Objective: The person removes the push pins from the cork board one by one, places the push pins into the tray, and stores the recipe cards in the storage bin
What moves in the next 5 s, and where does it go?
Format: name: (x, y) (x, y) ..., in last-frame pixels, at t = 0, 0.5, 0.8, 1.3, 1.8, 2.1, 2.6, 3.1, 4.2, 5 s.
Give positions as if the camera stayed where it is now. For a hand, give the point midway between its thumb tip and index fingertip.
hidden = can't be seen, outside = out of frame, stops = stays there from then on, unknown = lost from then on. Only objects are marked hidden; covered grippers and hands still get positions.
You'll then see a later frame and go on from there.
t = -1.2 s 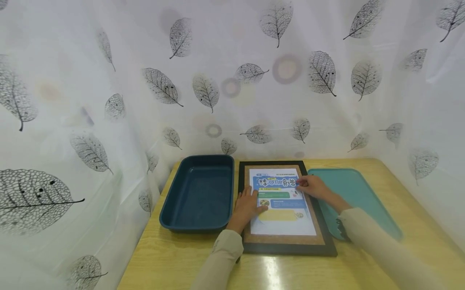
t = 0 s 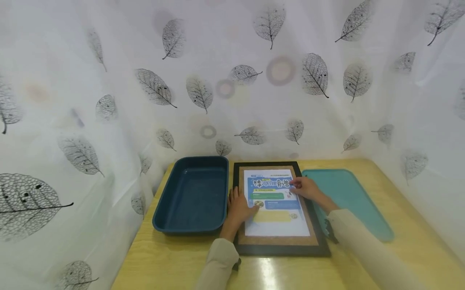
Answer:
colorful printed recipe card: (275, 201) (275, 201) (275, 201) (275, 201) (276, 201) (275, 201) (274, 199) (265, 186) (194, 186) (201, 196)
left hand: (250, 197) (250, 199) (250, 197) (250, 197) (247, 195) (246, 192) (244, 188) (233, 177) (167, 178) (171, 181)

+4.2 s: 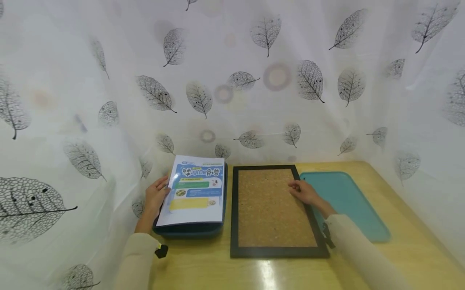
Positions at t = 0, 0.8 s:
colorful printed recipe card: (194, 189) (201, 199)

